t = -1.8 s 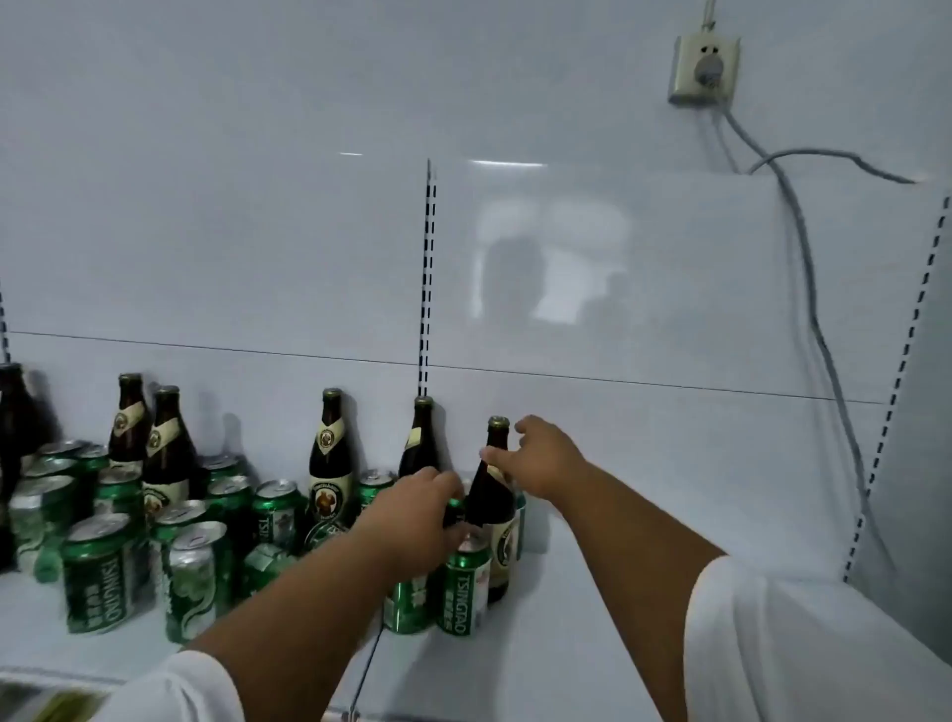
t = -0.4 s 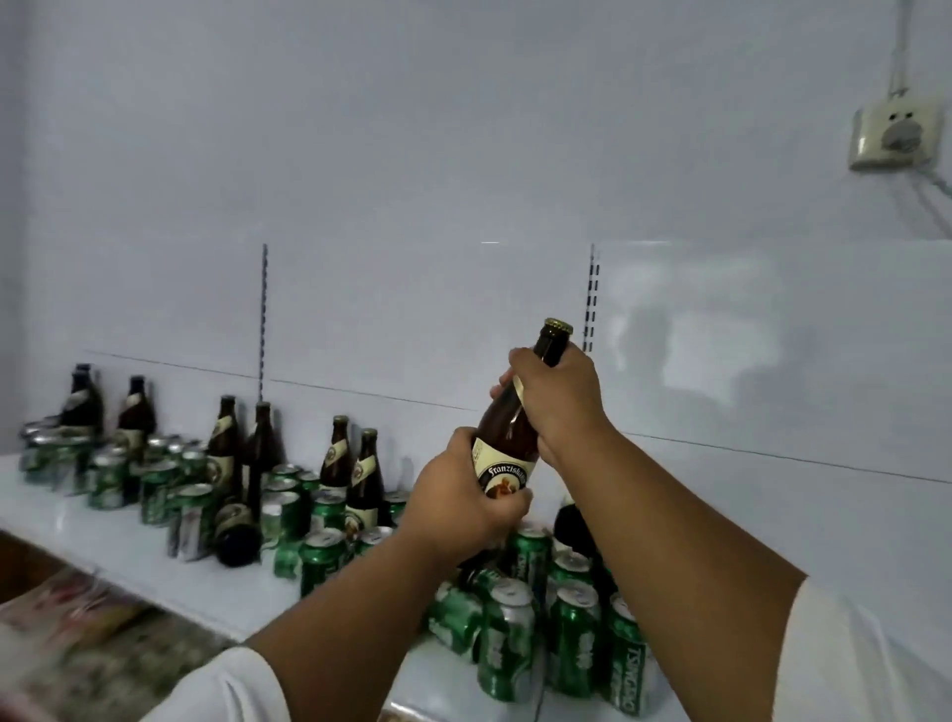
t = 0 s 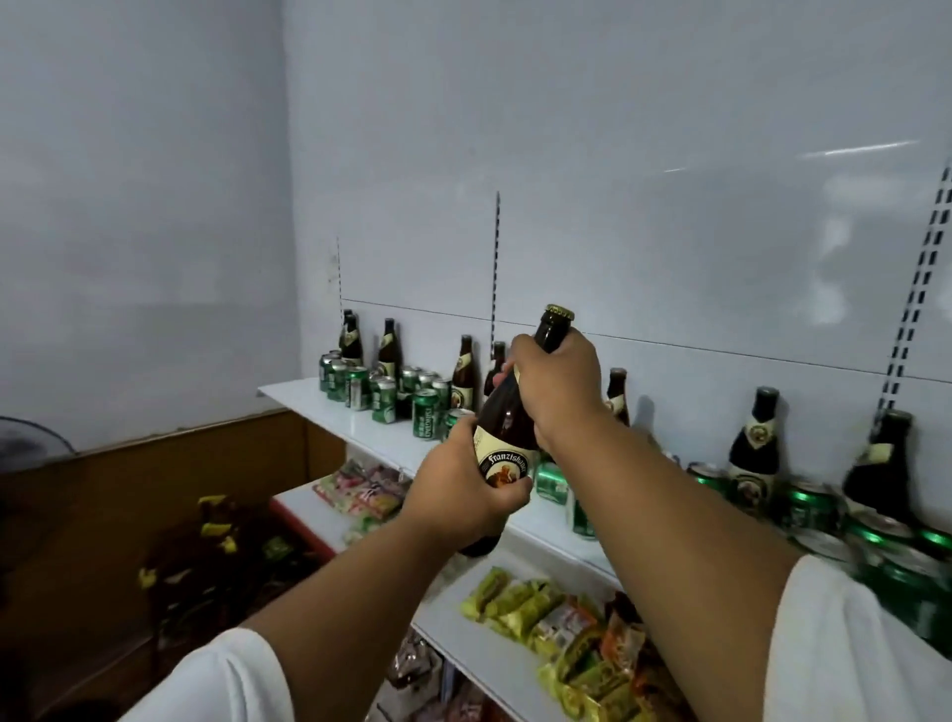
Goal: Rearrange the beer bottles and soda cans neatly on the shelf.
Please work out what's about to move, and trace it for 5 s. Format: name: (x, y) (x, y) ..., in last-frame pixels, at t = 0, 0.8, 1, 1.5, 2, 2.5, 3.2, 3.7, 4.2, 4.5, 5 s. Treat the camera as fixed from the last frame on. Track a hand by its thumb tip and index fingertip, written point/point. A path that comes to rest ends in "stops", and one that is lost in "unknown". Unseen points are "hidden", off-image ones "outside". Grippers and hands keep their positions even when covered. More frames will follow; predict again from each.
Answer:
brown Franziskaner beer bottle: (510, 432) (345, 372) (314, 367) (293, 351) (291, 346) (310, 345) (316, 343) (307, 339) (307, 339) (307, 339) hidden
green Tsingtao can: hidden (333, 372) (333, 372) (333, 372) (333, 372) (333, 372) (334, 370) (322, 332) (322, 329) (344, 352) (407, 428)
left hand: (530, 481)/(497, 432) (357, 398)/(342, 379) (325, 388)/(314, 371) (299, 369)/(297, 357) (295, 360)/(297, 348) (312, 362)/(317, 347) (312, 359)/(309, 350) (310, 344)/(312, 337) (313, 325)/(325, 328) (337, 345)/(347, 350) (398, 403)/(426, 421)
right hand: (515, 348)/(514, 352) (343, 319)/(348, 328) (306, 313)/(316, 325) (286, 308)/(296, 318) (284, 308)/(296, 317) (307, 314)/(316, 321) (324, 355)/(335, 347) (317, 317)/(324, 312) (310, 300)/(314, 305) (328, 316)/(332, 328) (389, 374)/(383, 392)

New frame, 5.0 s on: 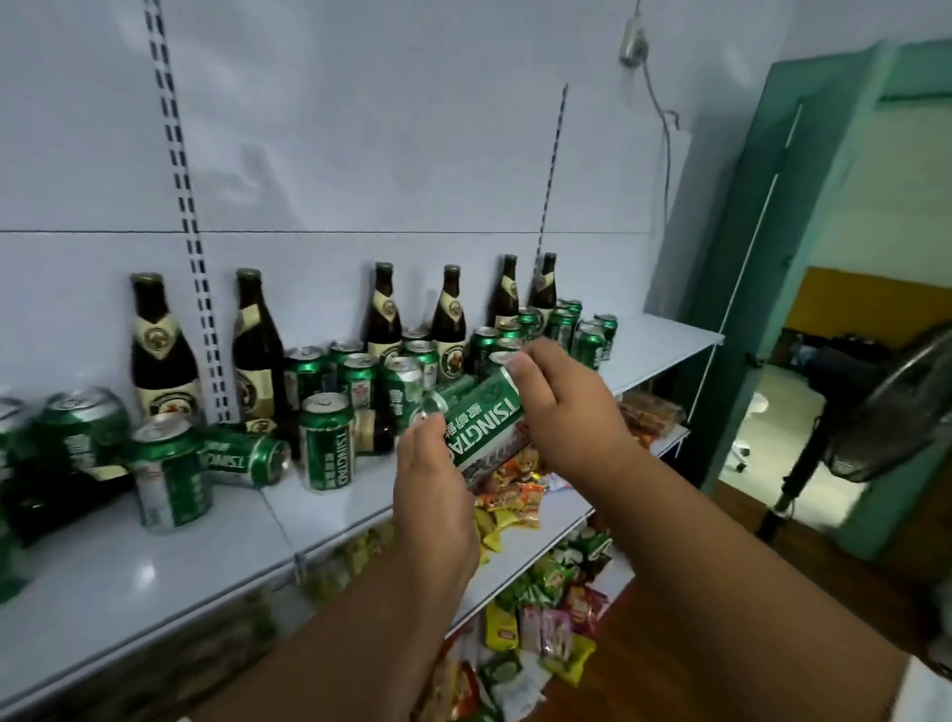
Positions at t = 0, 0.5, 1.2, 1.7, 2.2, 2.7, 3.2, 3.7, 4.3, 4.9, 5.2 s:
green Tsingtao can: (485, 427) (657, 381) (651, 344) (642, 326) (618, 327) (620, 322) (620, 322) (620, 322) hidden hidden hidden
green Snow beer can: hidden (542, 377) (542, 377) (542, 377) (542, 377) (542, 377) (548, 372) (560, 343) (500, 439) (181, 581) outside
left hand: (434, 411)/(451, 410) (627, 367)/(635, 373) (644, 329)/(639, 343) (642, 334)/(650, 332) (632, 338)/(625, 340) (630, 343)/(633, 333) (603, 354)/(600, 348) (617, 314)/(598, 321) (584, 403)/(567, 404) (237, 556)/(229, 556) outside
right hand: (511, 352)/(519, 386) (688, 328)/(680, 344) (666, 305)/(660, 316) (639, 296)/(637, 298) (622, 311)/(616, 308) (627, 308)/(616, 303) (607, 333)/(594, 323) (615, 285)/(609, 289) (579, 359)/(566, 373) (202, 493)/(180, 513) outside

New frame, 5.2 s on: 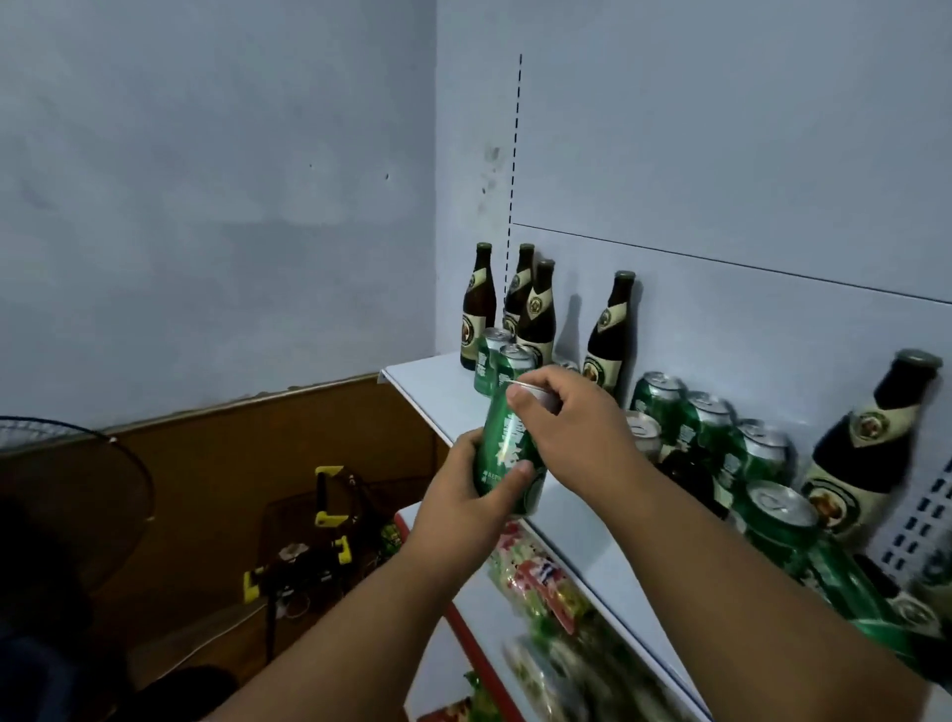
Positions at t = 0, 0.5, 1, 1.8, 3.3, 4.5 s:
green Snow beer can: (510, 444) (467, 373) (499, 391) (517, 423) stops
brown Franziskaner beer bottle: (687, 473) (687, 473) (687, 473) (687, 473) (693, 451) (575, 232)
left hand: (531, 459)/(513, 431) (455, 383)/(446, 350) (470, 389)/(466, 369) (506, 401)/(519, 381) (606, 432)/(623, 417) (557, 263)/(538, 231)
right hand: (514, 382)/(515, 383) (432, 339)/(446, 326) (458, 360)/(478, 353) (583, 364)/(573, 363) (700, 455)/(721, 430) (569, 115)/(575, 116)

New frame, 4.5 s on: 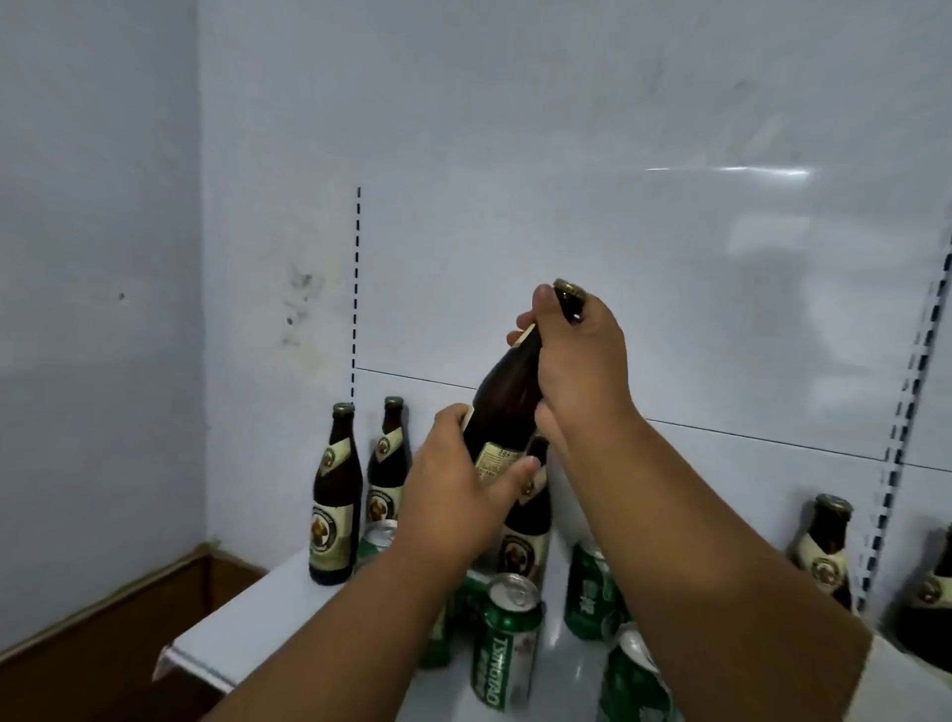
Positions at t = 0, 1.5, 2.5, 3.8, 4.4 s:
brown Franziskaner beer bottle: (510, 402) (302, 520) stops
green Tsingtao can: (473, 595) (473, 595) (473, 595) hidden (592, 556)
left hand: (532, 457)/(484, 411) (304, 567)/(290, 513) (409, 556)/(419, 537) (463, 583)/(492, 576) (586, 607)/(586, 532)
right hand: (539, 285)/(539, 286) (298, 454)/(315, 443) (453, 511)/(453, 510) (541, 635)/(542, 630) (604, 543)/(620, 532)

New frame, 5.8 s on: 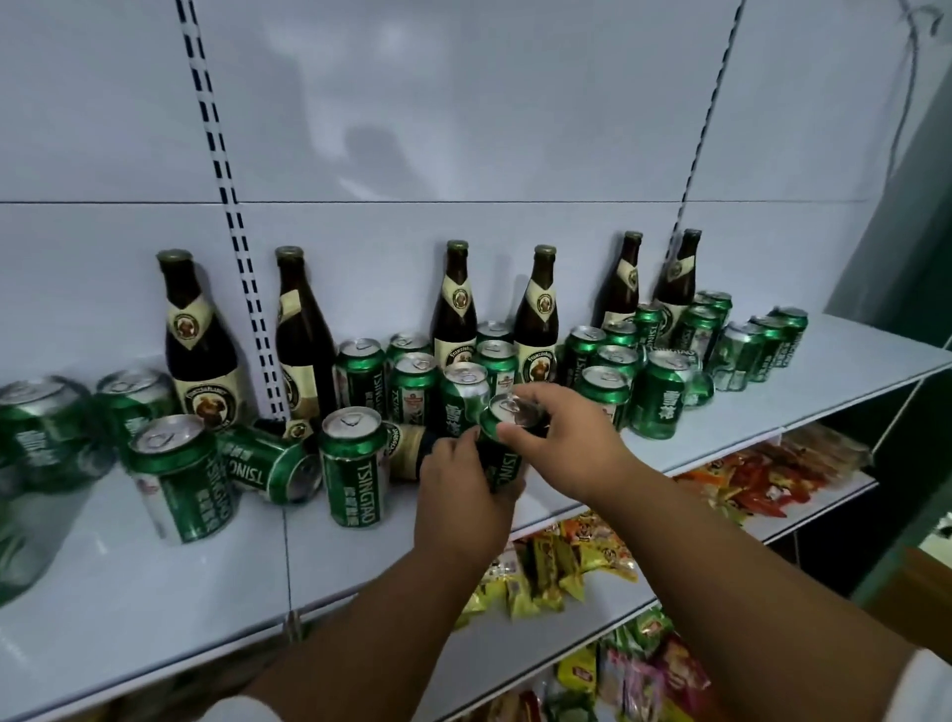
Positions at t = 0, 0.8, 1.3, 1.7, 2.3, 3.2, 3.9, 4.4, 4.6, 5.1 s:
green Snow beer can: hidden (550, 421) (548, 365) (515, 300) (122, 497) (80, 496) stops
green Tsingtao can: (181, 476) (181, 476) (181, 476) (181, 476) (181, 476) (181, 476) (197, 476) (377, 493) (500, 494) (639, 429)
left hand: (521, 470)/(487, 437) (546, 397)/(539, 395) (557, 388)/(531, 357) (580, 321)/(526, 289) (188, 521)/(117, 517) (107, 543)/(92, 529) (176, 507)/(158, 465) (376, 550)/(333, 497) (517, 545)/(477, 487) (658, 461)/(624, 424)
right hand: (495, 422)/(511, 380) (575, 337)/(580, 355) (580, 319)/(573, 332) (559, 240)/(558, 253) (57, 453)/(77, 448) (66, 425)/(41, 441) (141, 399)/(190, 393) (339, 401)/(381, 427) (477, 426)/(503, 438) (632, 380)/(646, 386)

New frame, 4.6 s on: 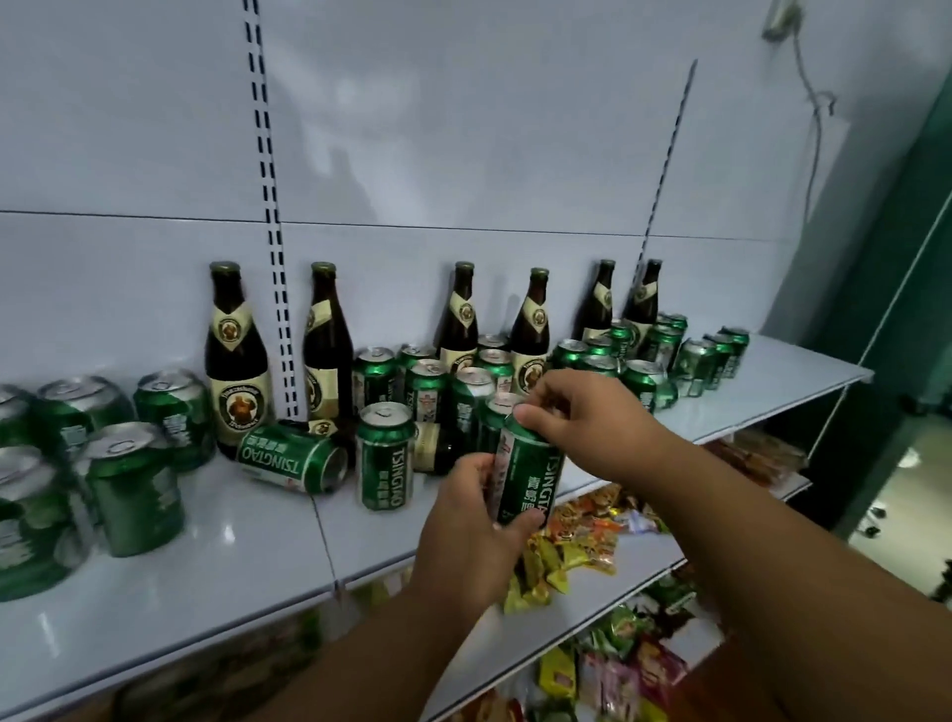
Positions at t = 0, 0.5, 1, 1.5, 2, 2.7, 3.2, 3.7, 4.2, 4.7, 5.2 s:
green Tsingtao can: (525, 469) (630, 421) (623, 415) (586, 412) (594, 407) stops
green Tsingtao can: (293, 457) (293, 457) (293, 457) (293, 457) (293, 457) (276, 448) (264, 457) (365, 398) (629, 407) (718, 395) (717, 381)
left hand: (544, 508)/(510, 460) (645, 447)/(615, 417) (632, 442)/(608, 416) (605, 440)/(565, 417) (534, 418)/(534, 401) (278, 484)/(263, 460) (264, 497)/(232, 466) (401, 435)/(353, 407) (664, 428)/(631, 416) (739, 424)/(711, 411) (726, 399)/(707, 395)
right hand: (514, 406)/(533, 417) (623, 378)/(633, 384) (623, 382)/(622, 383) (656, 360)/(638, 358) (538, 364)/(532, 357) (297, 453)/(296, 429) (241, 470)/(277, 412) (368, 316)/(374, 336) (630, 353)/(637, 354) (728, 361)/(736, 366) (721, 355)/(737, 364)

